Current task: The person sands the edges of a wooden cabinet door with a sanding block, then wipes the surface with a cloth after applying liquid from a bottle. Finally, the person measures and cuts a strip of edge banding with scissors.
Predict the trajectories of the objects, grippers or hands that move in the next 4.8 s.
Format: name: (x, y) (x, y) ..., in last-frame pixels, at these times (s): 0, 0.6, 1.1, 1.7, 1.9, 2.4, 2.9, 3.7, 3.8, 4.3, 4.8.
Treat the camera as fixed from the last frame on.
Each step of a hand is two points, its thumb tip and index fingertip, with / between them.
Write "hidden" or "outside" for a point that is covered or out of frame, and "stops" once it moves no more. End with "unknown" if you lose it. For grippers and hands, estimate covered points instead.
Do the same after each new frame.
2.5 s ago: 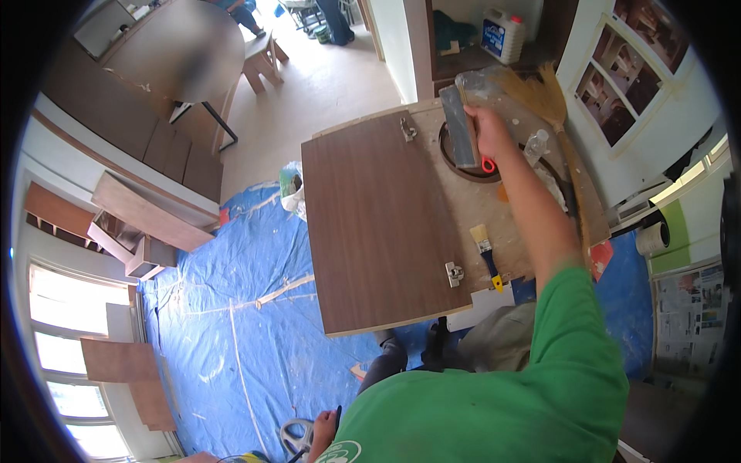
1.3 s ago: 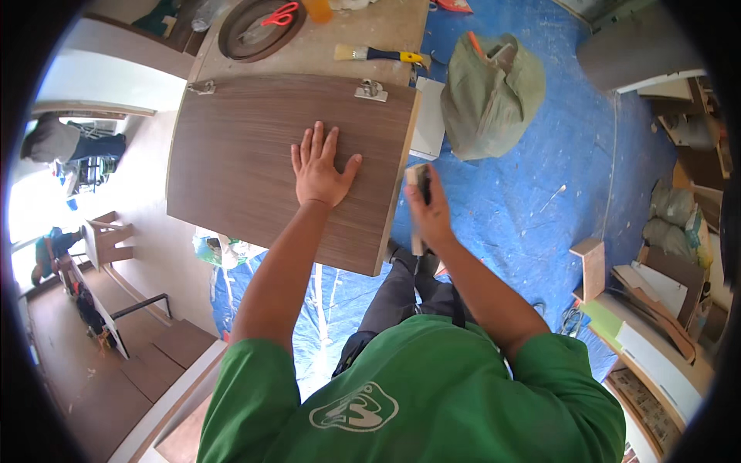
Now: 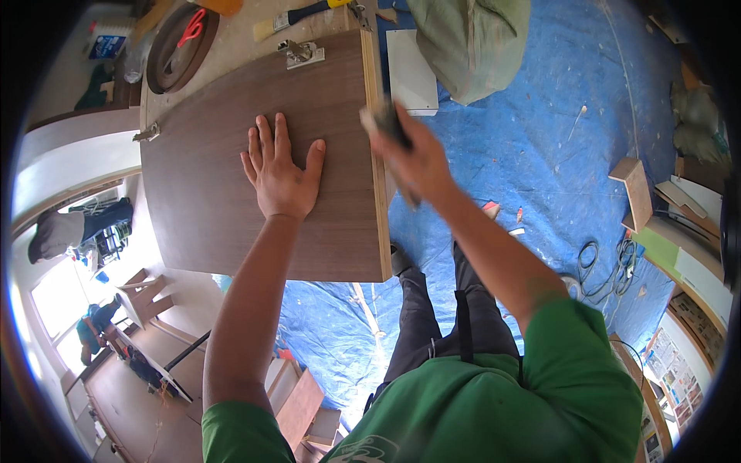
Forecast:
wooden sanding block with dark sandpaper: (390, 144) (389, 151) (388, 152) (382, 69) (378, 43) (379, 86) (385, 146) (414, 293) (400, 271) (395, 234) (400, 216)
right hand: (372, 137)/(396, 100) (375, 135)/(383, 102) (376, 150)/(384, 114) (374, 72)/(384, 46) (368, 56)/(382, 32) (372, 98)/(384, 66) (380, 177)/(387, 139) (406, 307)/(419, 268) (395, 288)/(410, 243) (386, 265)/(399, 209) (385, 230)/(405, 179)

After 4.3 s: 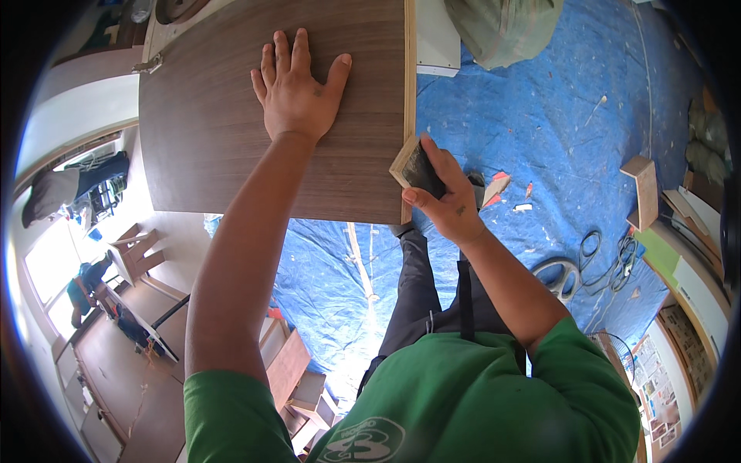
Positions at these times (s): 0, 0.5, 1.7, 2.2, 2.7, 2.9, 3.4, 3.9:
wooden sanding block with dark sandpaper: (418, 172) (424, 155) (417, 224) outside outside (413, 114) (420, 78) (454, 231)
right hand: (404, 208)/(424, 145) (406, 168)/(433, 117) (406, 228)/(430, 177) outside outside (402, 126)/(425, 74) (403, 102)/(422, 55) (441, 228)/(452, 185)

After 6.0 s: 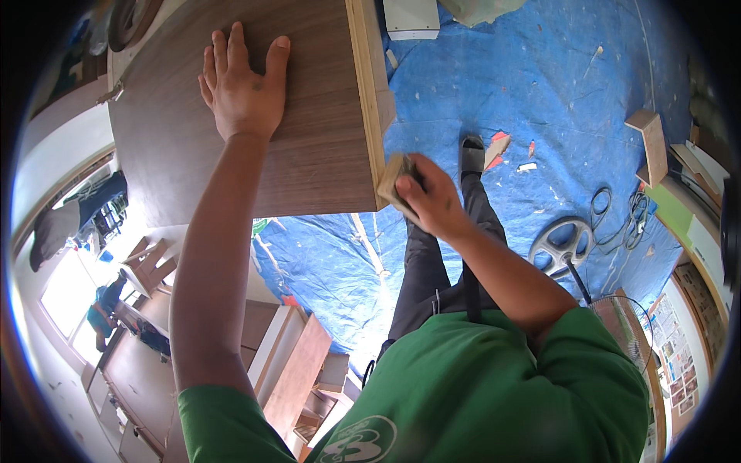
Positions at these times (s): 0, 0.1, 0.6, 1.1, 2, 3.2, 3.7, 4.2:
wooden sanding block with dark sandpaper: (401, 188) (393, 154) (399, 187) (389, 141) (379, 29) outside outside outside
right hand: (397, 177)/(392, 170) (388, 151)/(394, 156) (384, 184)/(393, 174) (376, 131)/(390, 141) outside/(371, 5) outside outside outside

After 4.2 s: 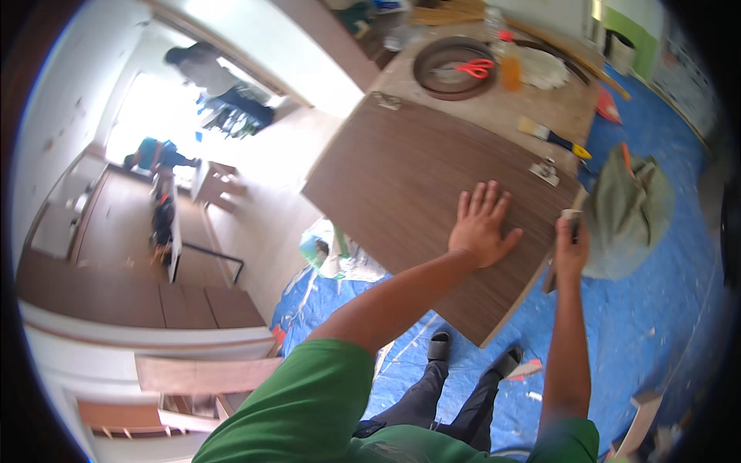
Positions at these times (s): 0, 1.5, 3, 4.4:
wooden sanding block with dark sandpaper: (564, 243) (606, 361) (610, 381) (555, 367)
right hand: (560, 219)/(564, 217) (593, 368)/(604, 363) (600, 382)/(603, 384) (543, 374)/(560, 372)

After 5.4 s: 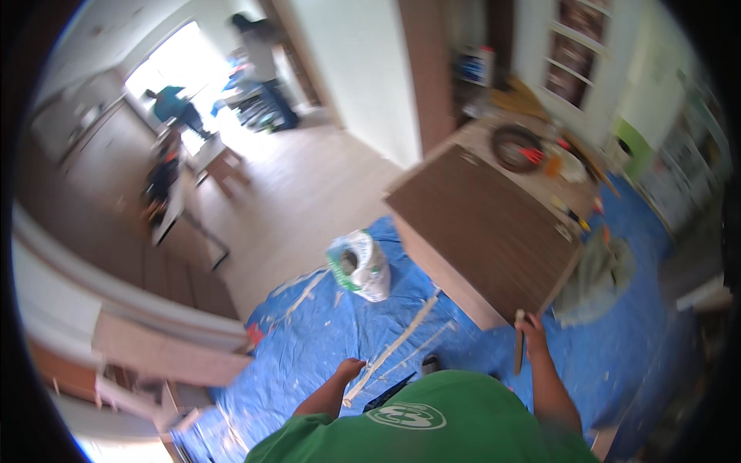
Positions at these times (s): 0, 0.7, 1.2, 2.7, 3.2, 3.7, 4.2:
wooden sanding block with dark sandpaper: (519, 341) (544, 329) (539, 335) (546, 384) (545, 395) (538, 414) (521, 381)
left hand: (366, 362)/(361, 368) (371, 370)/(366, 375) (370, 377)/(365, 380) (380, 371)/(375, 375) (385, 369)/(378, 373) (428, 376)/(419, 388) (499, 310)/(498, 306)
right hand: (518, 325)/(521, 314) (560, 306)/(551, 302) (559, 315)/(550, 309) (550, 364)/(545, 367) (550, 380)/(540, 390) (535, 386)/(538, 391) (534, 351)/(526, 353)

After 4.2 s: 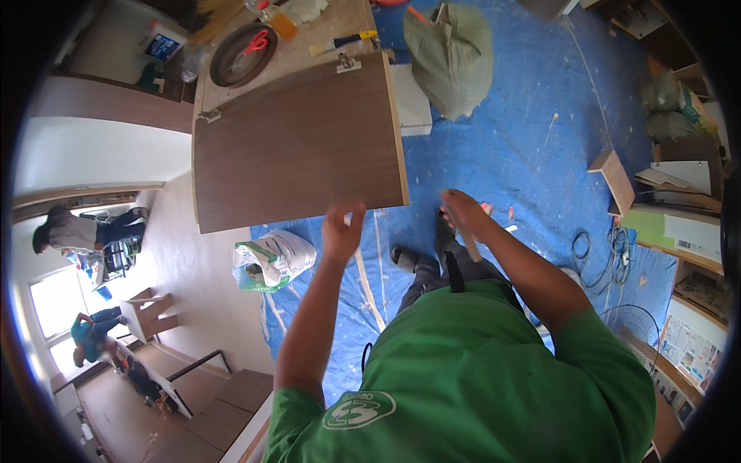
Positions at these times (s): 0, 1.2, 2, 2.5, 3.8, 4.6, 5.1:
wooden sanding block with dark sandpaper: (462, 229) (390, 58) (391, 115) (406, 75) (393, 88) (398, 136) (427, 233)
left hand: (359, 207)/(357, 202) (357, 117)/(338, 101) (356, 122)/(335, 106) (353, 122)/(333, 105) stops
right hand: (442, 194)/(439, 200) (377, 61)/(389, 52) (378, 119)/(394, 96) (407, 40)/(389, 50) (382, 96)/(387, 72) (385, 143)/(394, 119) (421, 252)/(419, 220)

